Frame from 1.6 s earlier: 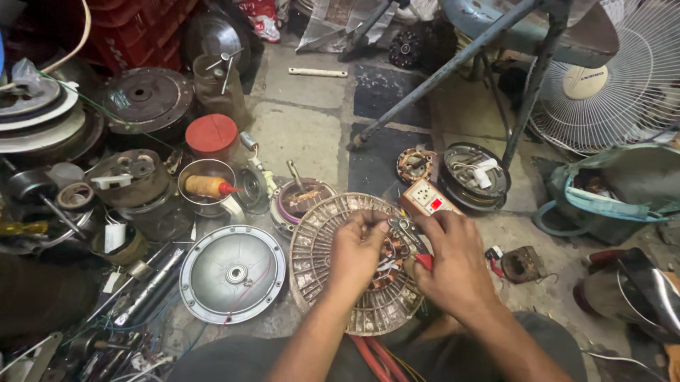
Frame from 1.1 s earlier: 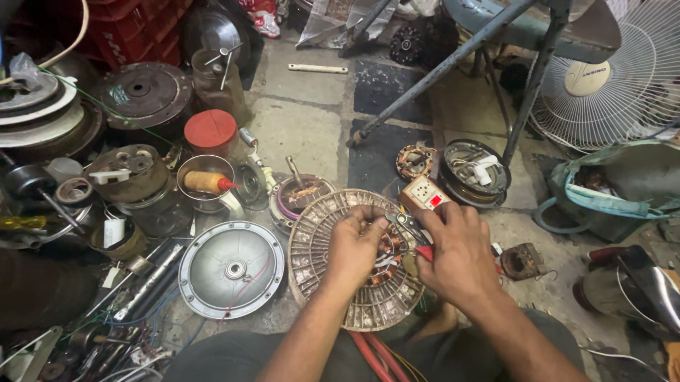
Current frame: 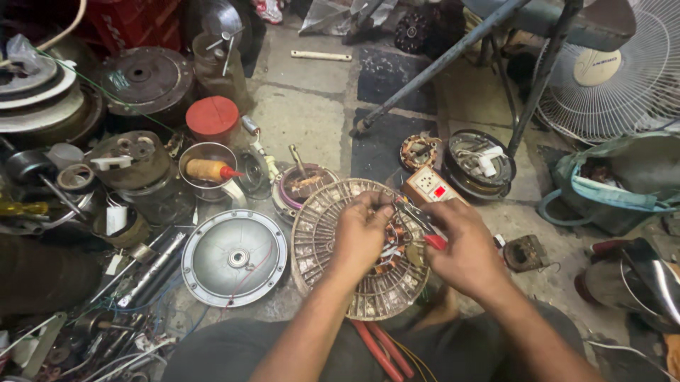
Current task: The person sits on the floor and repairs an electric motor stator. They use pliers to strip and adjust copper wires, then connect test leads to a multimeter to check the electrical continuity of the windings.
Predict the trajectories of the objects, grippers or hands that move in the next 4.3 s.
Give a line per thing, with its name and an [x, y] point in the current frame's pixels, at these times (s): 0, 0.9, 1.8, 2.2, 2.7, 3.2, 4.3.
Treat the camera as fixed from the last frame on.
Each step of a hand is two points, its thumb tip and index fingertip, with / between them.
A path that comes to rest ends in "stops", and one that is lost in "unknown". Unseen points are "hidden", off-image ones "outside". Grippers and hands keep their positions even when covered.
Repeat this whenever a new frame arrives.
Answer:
right hand: [431, 246]/[424, 209] [439, 255]/[437, 216] [437, 237]/[427, 197] [435, 238]/[427, 208] [437, 255]/[424, 225] [441, 246]/[432, 210] [442, 254]/[417, 228]

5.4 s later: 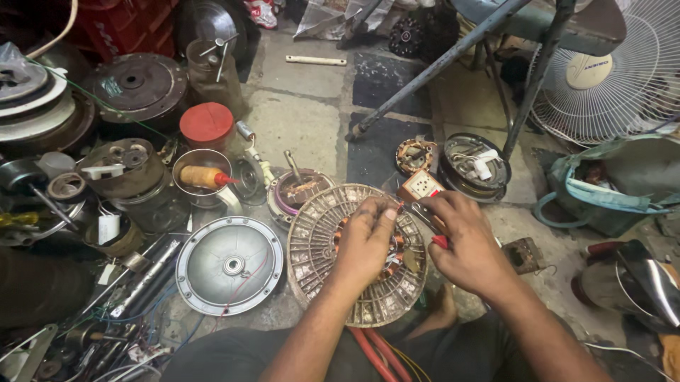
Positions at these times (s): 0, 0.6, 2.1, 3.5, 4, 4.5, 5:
red-handled wire stripper pliers: [430, 226] [454, 218] [434, 229] [514, 263] [432, 242] [420, 233] [464, 223]
left hand: [393, 210]/[396, 212] [395, 211]/[399, 211] [398, 218]/[398, 211] [380, 210]/[377, 197] [388, 224]/[388, 217] stops
right hand: [437, 244]/[424, 200] [447, 227]/[444, 201] [441, 247]/[426, 210] [501, 265]/[501, 248] [432, 257]/[429, 217] [424, 250]/[417, 205] [461, 240]/[453, 214]

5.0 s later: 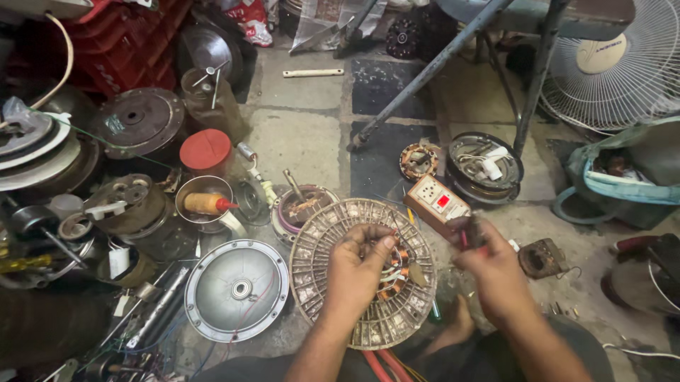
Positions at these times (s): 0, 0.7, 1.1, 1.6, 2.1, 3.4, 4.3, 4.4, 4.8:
red-handled wire stripper pliers: [470, 238] [424, 256] [422, 255] [607, 163] [546, 256] [408, 254] [626, 144] [657, 128] [573, 273]
left hand: [391, 242]/[391, 236] [391, 244]/[391, 238] [392, 242]/[389, 236] [387, 241]/[388, 231] [386, 239]/[382, 219] [382, 241]/[380, 234] [385, 250]/[382, 245] [383, 251]/[379, 246] [349, 236]/[349, 221]
right hand: [467, 255]/[457, 228] [425, 271]/[412, 223] [428, 270]/[421, 231] [578, 168]/[585, 149] [522, 265]/[524, 252] [415, 272]/[407, 221] [460, 239]/[462, 210] [531, 214]/[537, 185] [566, 278]/[577, 262]

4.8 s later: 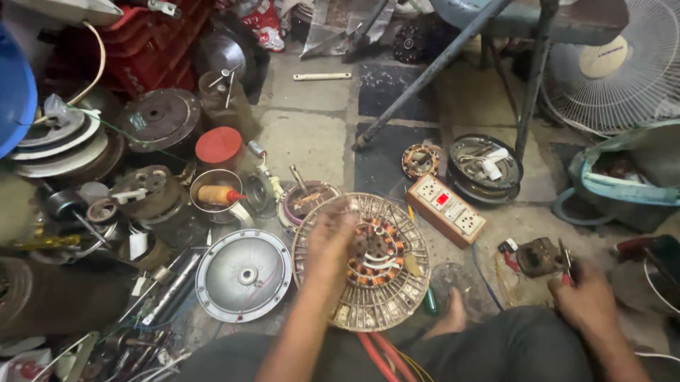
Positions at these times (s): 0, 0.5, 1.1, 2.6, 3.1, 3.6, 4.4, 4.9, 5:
red-handled wire stripper pliers: [566, 267] hidden hidden [576, 372] stops
yellow test lead wires: [414, 366] [414, 366] [414, 366] [414, 366] [414, 366] [414, 366] outside [323, 347] [312, 336]
left hand: [347, 219]/[348, 205] [273, 295]/[272, 280] [297, 282]/[296, 269] [316, 272]/[307, 267] [268, 262]/[264, 260] [271, 269]/[264, 265] outside [328, 325]/[334, 307] [306, 337]/[329, 311]
right hand: [559, 272]/[571, 257] [550, 320]/[559, 321] [569, 350]/[584, 354] [431, 250]/[430, 235] [442, 236]/[443, 226] [511, 287]/[515, 271] outside/[435, 374] outside [424, 360]/[420, 342]

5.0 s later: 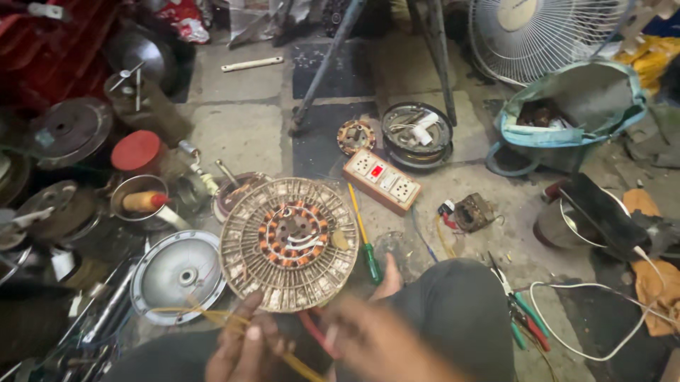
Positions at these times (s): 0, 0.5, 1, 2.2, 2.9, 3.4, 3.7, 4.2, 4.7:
yellow test lead wires: [242, 327] [243, 302] [231, 298] [283, 279] [261, 252] [253, 247] [247, 247] [238, 249] [245, 250]
black test lead plug: [446, 208] [427, 203] [420, 178] [399, 185] stops
left hand: [230, 329]/[253, 299] [245, 324]/[244, 304] [237, 319]/[235, 299] [292, 303]/[282, 298] [259, 262]/[257, 259] [252, 258]/[250, 255] [246, 258]/[244, 255] [239, 259]/[239, 257] [245, 260]/[242, 257]
right hand: [343, 330]/[341, 314] [426, 205]/[429, 212] [426, 177]/[430, 177] [296, 290]/[286, 289] [352, 217]/[348, 213] stops

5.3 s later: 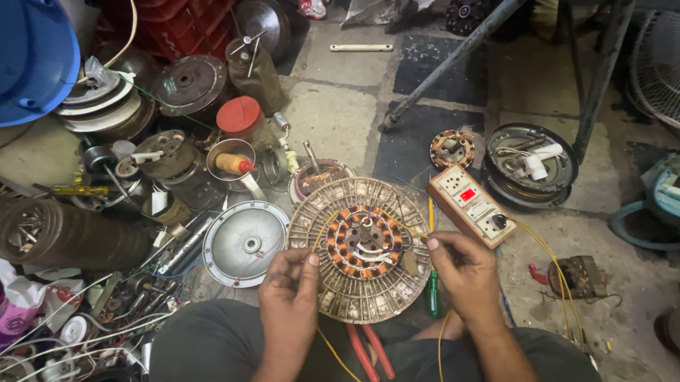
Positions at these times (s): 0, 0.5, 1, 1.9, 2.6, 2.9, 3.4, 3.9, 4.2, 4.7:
yellow test lead wires: [316, 247] [331, 258] [342, 256] [342, 255] [331, 300] [317, 319] [298, 315] [299, 311] [297, 310] [329, 299]
left hand: [315, 260]/[313, 257] [329, 272]/[327, 266] [341, 267]/[340, 262] [340, 266]/[340, 262] [325, 308]/[325, 307] [315, 325]/[320, 320] [288, 307]/[300, 302] [291, 306]/[300, 300] [292, 305]/[302, 300] [314, 273]/[317, 270]
right hand: [431, 246]/[429, 240] [430, 246]/[428, 239] [431, 246]/[429, 240] [432, 246]/[430, 240] [383, 315]/[380, 308] [331, 344]/[330, 334] [425, 266]/[423, 252] [385, 271]/[382, 256] [366, 271]/[369, 257] [371, 268]/[370, 255]

